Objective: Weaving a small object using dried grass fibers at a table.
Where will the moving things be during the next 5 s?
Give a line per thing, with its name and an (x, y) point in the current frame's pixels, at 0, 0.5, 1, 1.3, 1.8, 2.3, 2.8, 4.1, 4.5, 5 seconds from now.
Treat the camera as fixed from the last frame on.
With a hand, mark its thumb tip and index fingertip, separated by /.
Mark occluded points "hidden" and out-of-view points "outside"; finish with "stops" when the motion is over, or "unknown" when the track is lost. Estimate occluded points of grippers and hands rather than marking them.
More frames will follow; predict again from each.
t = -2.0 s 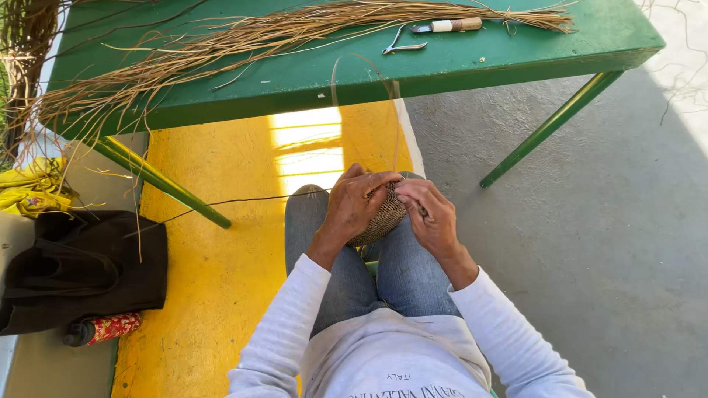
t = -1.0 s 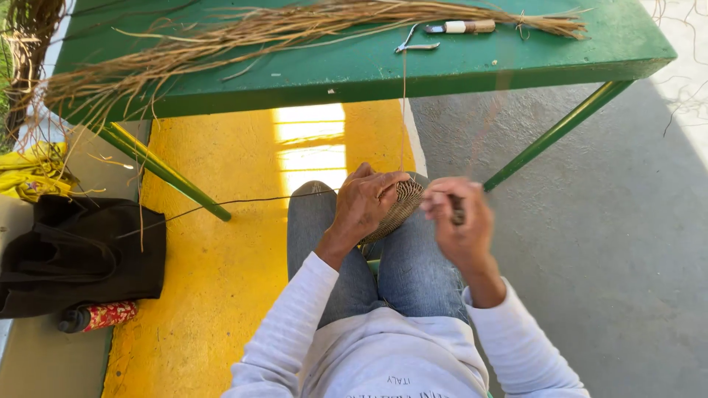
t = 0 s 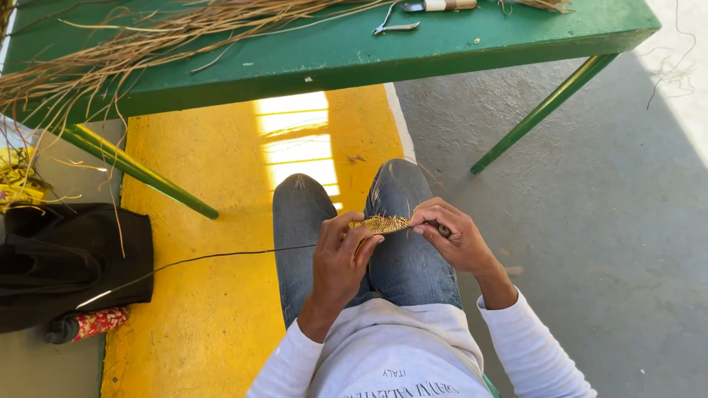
small woven grass piece: (379, 224) (380, 226) (384, 225) (386, 222) (399, 205) (407, 193) (398, 195) (403, 197) stops
awl with blue-tipped handle: (439, 229) (440, 232) (438, 229) (436, 224) (435, 214) (449, 160) (428, 194) (437, 179) (438, 183) (443, 193)
left hand: (381, 240)/(369, 232) (393, 241)/(367, 246) (398, 234)/(373, 237) (397, 230)/(376, 236) (396, 203)/(394, 197) (407, 181)/(405, 178) (401, 174)/(399, 173) (399, 185)/(396, 172) (399, 188)/(401, 182) (400, 182)/(401, 178)
right hand: (417, 229)/(416, 221) (416, 232)/(415, 224) (414, 230)/(414, 221) (412, 225)/(412, 218) (412, 201)/(414, 195) (420, 155)/(421, 147) (407, 179)/(411, 173) (413, 168)/(413, 166) (409, 175)/(404, 179) (425, 179)/(425, 173)

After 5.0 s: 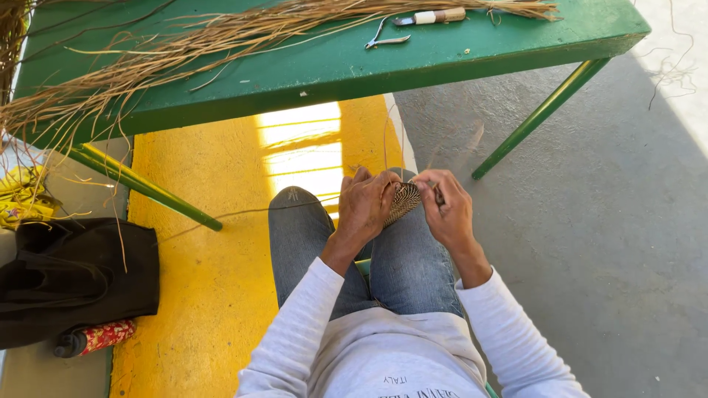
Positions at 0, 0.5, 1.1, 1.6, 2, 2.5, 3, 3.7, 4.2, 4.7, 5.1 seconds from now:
awl with blue-tipped handle: (438, 196) (427, 198) (428, 172) (422, 197) (489, 203) (415, 202) (429, 209) (497, 155) (431, 190) (419, 160) (417, 202)
left hand: (396, 187)/(397, 182) (392, 186)/(393, 180) (390, 191)/(397, 182) (389, 184)/(404, 169) (388, 187)/(401, 171) (387, 187)/(398, 169) (388, 185)/(401, 170) (389, 191)/(400, 177) (391, 186)/(393, 176) (388, 196)/(405, 169) (389, 189)/(402, 173)
right hand: (421, 182)/(420, 176) (411, 193)/(411, 183) (406, 177)/(411, 173) (404, 187)/(407, 177) (455, 187)/(457, 178) (397, 189)/(399, 184) (406, 196)/(405, 181) (468, 128)/(474, 124) (408, 178)/(410, 174) (400, 160)/(401, 159) (401, 190)/(404, 181)

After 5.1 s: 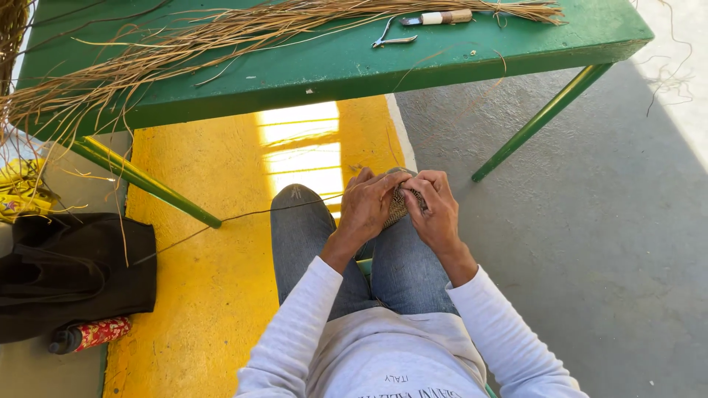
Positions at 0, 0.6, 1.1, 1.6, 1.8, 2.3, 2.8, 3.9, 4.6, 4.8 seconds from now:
awl with blue-tipped handle: (421, 202) (535, 230) (431, 167) (429, 186) (427, 178) (431, 177) (429, 182) (432, 171) (417, 205) (505, 211)
left hand: (393, 189)/(406, 173) (398, 195)/(411, 176) (396, 191)/(399, 173) (391, 192)/(393, 175) (395, 192)/(393, 185) (393, 195)/(393, 186) (393, 195)/(392, 187) (396, 195)/(403, 183) (392, 192)/(404, 175) (393, 189)/(406, 174)
right hand: (405, 190)/(409, 181) (537, 214)/(530, 207) (405, 166)/(404, 160) (403, 184)/(405, 180) (407, 173)/(407, 171) (409, 173)/(407, 173) (405, 181)/(402, 184) (412, 171)/(416, 172) (400, 194)/(401, 187) (478, 198)/(478, 189)

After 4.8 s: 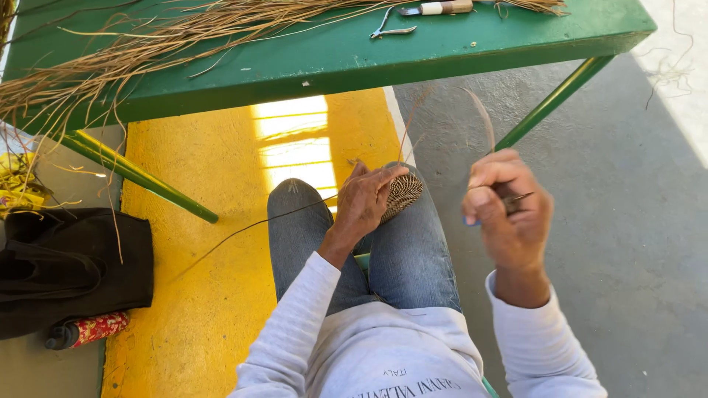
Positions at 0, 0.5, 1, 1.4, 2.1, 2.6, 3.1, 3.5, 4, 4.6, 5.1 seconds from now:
awl with blue-tipped handle: (506, 203) (419, 203) (458, 195) (452, 196) (438, 196) (437, 177) (442, 192) (461, 214) (421, 169) (443, 188) (444, 188)
left hand: (392, 183)/(405, 167) (393, 185)/(405, 169) (391, 181)/(403, 168) (393, 185)/(404, 169) (400, 179)/(404, 174) (401, 187)/(403, 183) (397, 187)/(415, 173) (403, 186)/(415, 171) (402, 201)/(416, 185) (403, 197)/(402, 185) (403, 198)/(402, 190)
right hand: (478, 191)/(478, 181) (399, 190)/(400, 181) (430, 182)/(431, 162) (433, 178)/(427, 171) (415, 188)/(419, 173) (418, 171)/(420, 170) (425, 177)/(427, 171) (440, 196)/(434, 196) (400, 164)/(395, 147) (417, 177)/(416, 178) (418, 178)/(416, 179)

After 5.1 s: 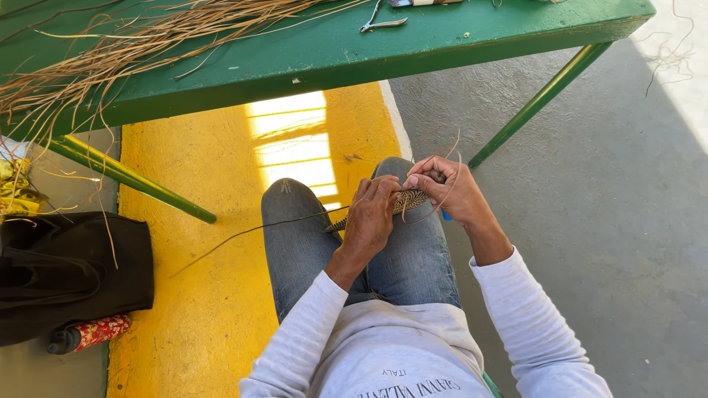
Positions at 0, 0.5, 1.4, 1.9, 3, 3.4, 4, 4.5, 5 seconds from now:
small woven grass piece: (402, 201) (402, 202) (398, 182) (399, 184) (400, 182) (387, 194) (393, 186) stops
awl with blue-tipped handle: (439, 185) (437, 185) (419, 218) (413, 226) (417, 205) (420, 201) (412, 204) (409, 208) (409, 209)
left hand: (399, 196)/(397, 188) (401, 196)/(398, 189) (394, 185)/(384, 179) (393, 192)/(386, 187) (397, 191)/(391, 185) (389, 233)/(377, 218) (393, 194)/(392, 177) stops
right hand: (413, 175)/(411, 176) (411, 176)/(411, 177) (412, 219)/(415, 191) (413, 209)/(408, 199) (407, 214)/(407, 188) (410, 204)/(408, 182) (410, 211)/(405, 184) (406, 216)/(401, 184) (407, 221)/(402, 189)

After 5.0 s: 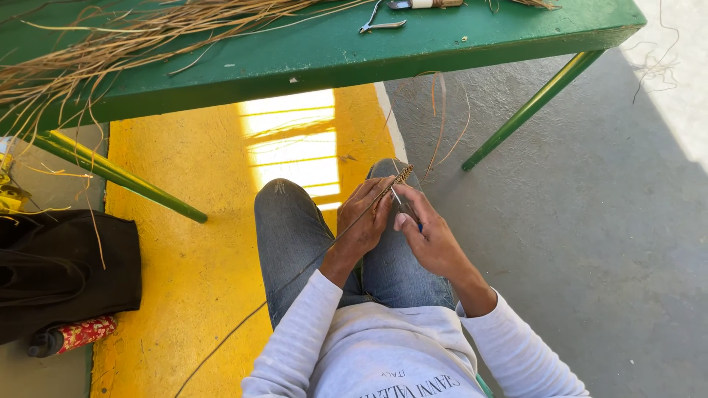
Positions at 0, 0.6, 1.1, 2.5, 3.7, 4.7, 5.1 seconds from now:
awl with blue-tipped handle: (405, 208) (408, 208) (408, 211) (404, 211) (400, 211) (395, 216) (392, 219)
right hand: (402, 220)/(398, 187) (406, 217)/(400, 188) (402, 218)/(398, 186) (399, 217)/(400, 192) (396, 218)/(395, 192) (389, 223)/(387, 196) (385, 227)/(381, 200)

